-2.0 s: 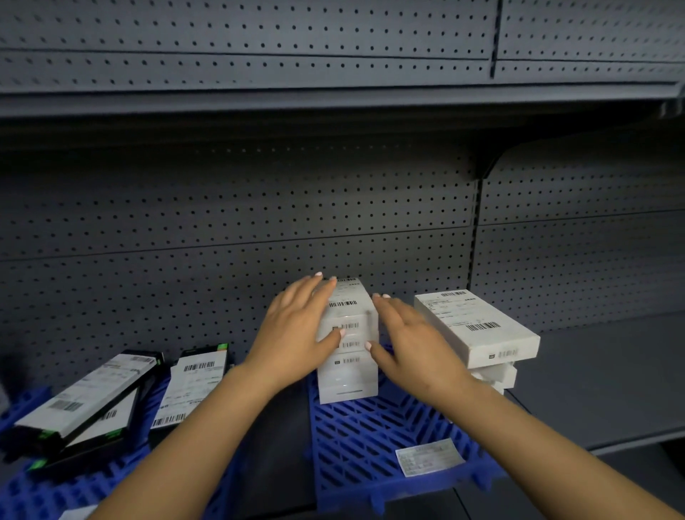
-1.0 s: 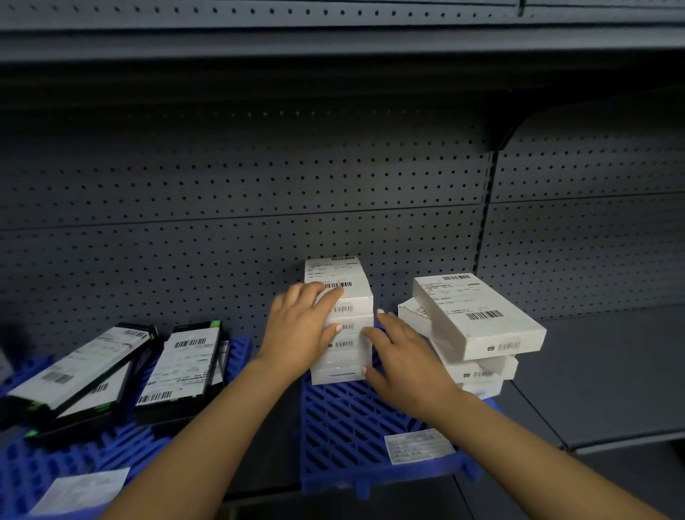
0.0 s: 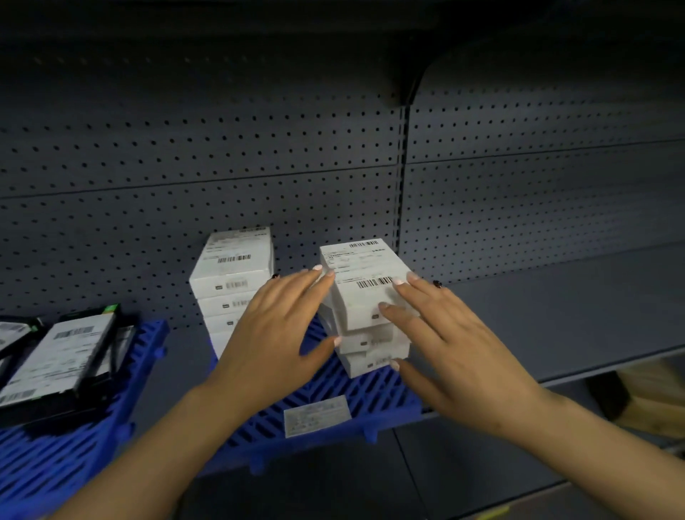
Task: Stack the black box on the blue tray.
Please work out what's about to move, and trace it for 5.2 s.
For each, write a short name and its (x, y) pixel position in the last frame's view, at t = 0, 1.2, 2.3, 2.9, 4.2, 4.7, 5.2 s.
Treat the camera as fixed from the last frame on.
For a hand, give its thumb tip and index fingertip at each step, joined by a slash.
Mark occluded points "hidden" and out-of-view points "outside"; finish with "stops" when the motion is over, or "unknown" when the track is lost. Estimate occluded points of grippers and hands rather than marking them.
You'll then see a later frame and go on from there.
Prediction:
stack of white boxes: (364, 305) (362, 294) (341, 284) (339, 283) (344, 281) stops
left hand: (343, 335)/(329, 266) (358, 344)/(328, 315) (329, 330)/(321, 325) (334, 329)/(330, 323) (328, 315)/(325, 296) (325, 314)/(322, 301) (354, 299)/(333, 260)
right hand: (397, 360)/(387, 304) (432, 352)/(435, 315) (374, 327)/(380, 337) (375, 317)/(373, 310) (371, 303)/(364, 293) (374, 299)/(370, 301) (383, 290)/(391, 256)

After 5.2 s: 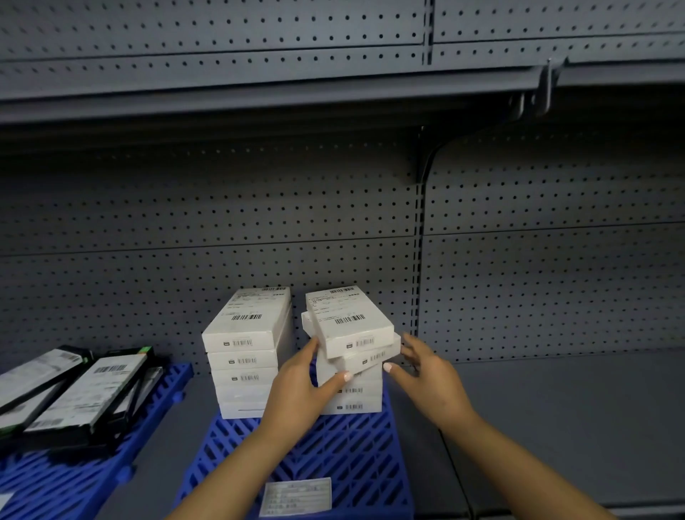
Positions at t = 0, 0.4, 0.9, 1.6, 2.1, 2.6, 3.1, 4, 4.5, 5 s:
left hand: (350, 372)/(332, 329) (328, 358)/(322, 327) (321, 357)/(323, 327) (325, 348)/(328, 318) (325, 348)/(328, 319) (337, 363)/(308, 309) (327, 411)/(315, 366) (326, 420)/(322, 380) (236, 424)/(226, 413) (244, 431)/(240, 394)
right hand: (384, 364)/(399, 328) (378, 365)/(383, 329) (377, 356)/(376, 334) (379, 341)/(378, 309) (376, 342)/(377, 313) (373, 357)/(388, 310) (379, 405)/(372, 387) (381, 417)/(379, 406) (306, 424)/(311, 396) (280, 411)/(294, 419)

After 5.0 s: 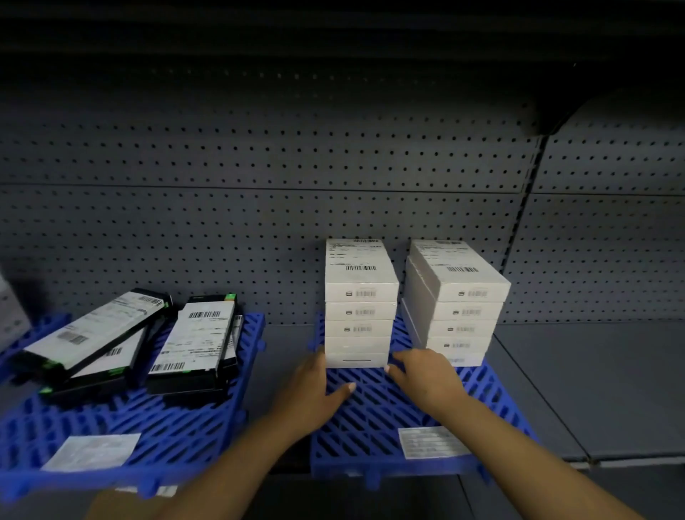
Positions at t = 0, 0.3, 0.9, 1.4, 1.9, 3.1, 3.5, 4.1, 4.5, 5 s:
black box with white label: (195, 340) (195, 340) (195, 340) (195, 340) (198, 339) (213, 329) (219, 329) (222, 333) stops
short stack of black boxes: (209, 380) (209, 380) (209, 380) (209, 380) (209, 380) (172, 377) (159, 382) (133, 399) stops
left hand: (359, 380)/(339, 344) (357, 382)/(337, 343) (341, 405)/(317, 348) (266, 421)/(250, 369) (163, 393)/(169, 347) (185, 389)/(192, 330) (181, 390)/(190, 330) (185, 420)/(186, 351) (189, 422)/(196, 350) (176, 422)/(189, 353)
right hand: (387, 362)/(398, 370) (383, 363)/(395, 373) (378, 384)/(382, 361) (323, 397)/(325, 354) (193, 383)/(209, 332) (217, 387)/(220, 330) (216, 382)/(218, 330) (233, 390)/(213, 346) (224, 401)/(217, 347) (215, 408)/(217, 361)

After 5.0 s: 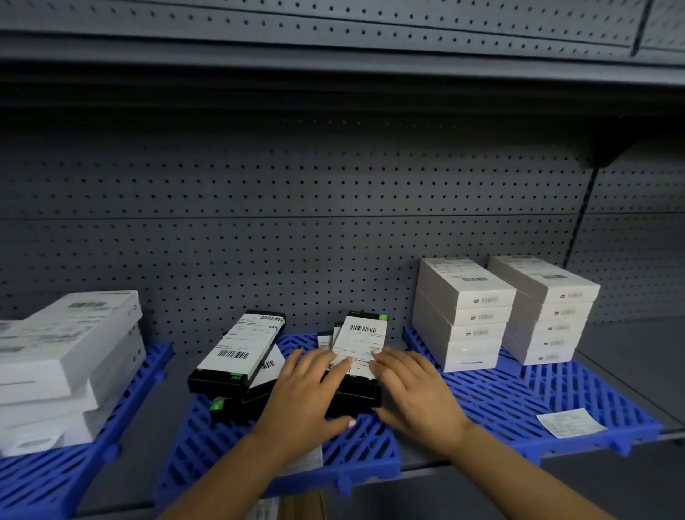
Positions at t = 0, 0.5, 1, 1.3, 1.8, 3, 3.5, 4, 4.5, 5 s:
black box with white label: (356, 348) (368, 354) (371, 351) (358, 354) (359, 351) (357, 340) (355, 331) (351, 328) (355, 326) (349, 324)
short stack of black boxes: (354, 397) (354, 397) (354, 397) (354, 397) (344, 386) (359, 388) (358, 377) (351, 369) stops
left hand: (356, 422)/(348, 361) (348, 402)/(355, 354) (355, 406)/(365, 357) (303, 403)/(334, 360) (337, 400)/(334, 389) (369, 415)/(345, 355) (344, 388)/(334, 346) (338, 382)/(317, 339) (345, 375)/(325, 320) (338, 367)/(337, 335)
right hand: (375, 410)/(373, 366) (386, 379)/(384, 330) (396, 375)/(392, 339) (377, 395)/(384, 346) (384, 397)/(393, 334) (394, 405)/(380, 354) (373, 397)/(375, 352) (363, 384)/(362, 348) (374, 382)/(381, 324) (367, 362)/(359, 336)

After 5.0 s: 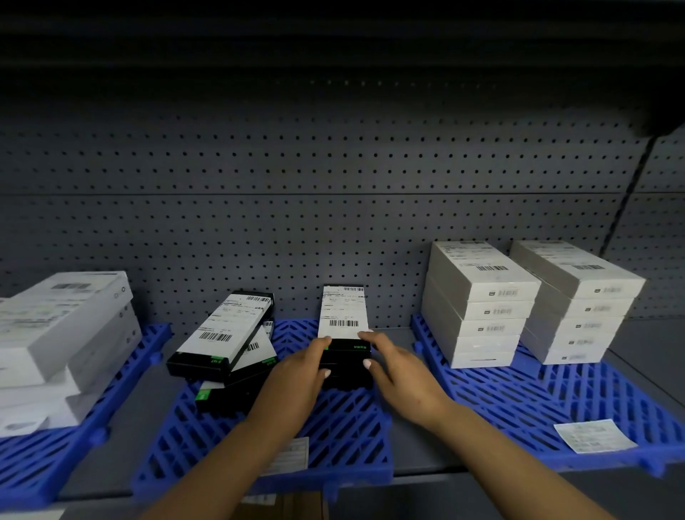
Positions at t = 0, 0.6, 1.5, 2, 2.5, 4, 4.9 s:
left hand: (331, 361)/(332, 326) (333, 354)/(335, 320) (330, 361)/(331, 317) (329, 367)/(328, 315) (326, 364)/(325, 315) (325, 367)/(323, 323) (312, 386)/(322, 344)
right hand: (364, 357)/(357, 328) (362, 358)/(363, 323) (363, 372)/(373, 318) (361, 377)/(370, 331) (361, 375)/(361, 352) (372, 362)/(366, 321) (359, 359)/(358, 326)

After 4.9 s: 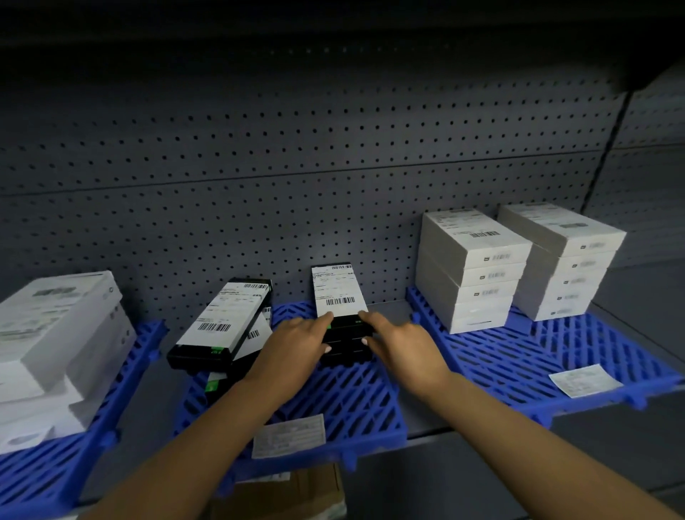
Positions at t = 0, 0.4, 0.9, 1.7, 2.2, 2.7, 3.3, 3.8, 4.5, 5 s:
stack of black labelled boxes: (225, 333) (225, 333) (225, 333) (234, 336) (237, 337) (244, 335) (233, 328) stops
left hand: (320, 365)/(326, 324) (329, 345)/(332, 310) (330, 330)/(331, 289) (187, 378)/(188, 326) (213, 392)/(209, 333) (223, 393)/(218, 335) (209, 376)/(203, 324) (213, 376)/(192, 319) (210, 370)/(183, 310) (211, 369)/(193, 313)
right hand: (364, 334)/(360, 303) (368, 330)/(360, 301) (364, 328)/(358, 298) (250, 369)/(245, 327) (258, 382)/(256, 337) (251, 389)/(254, 320) (248, 371)/(243, 313) (246, 370)/(239, 312) (231, 358)/(236, 324) (233, 358)/(237, 321)

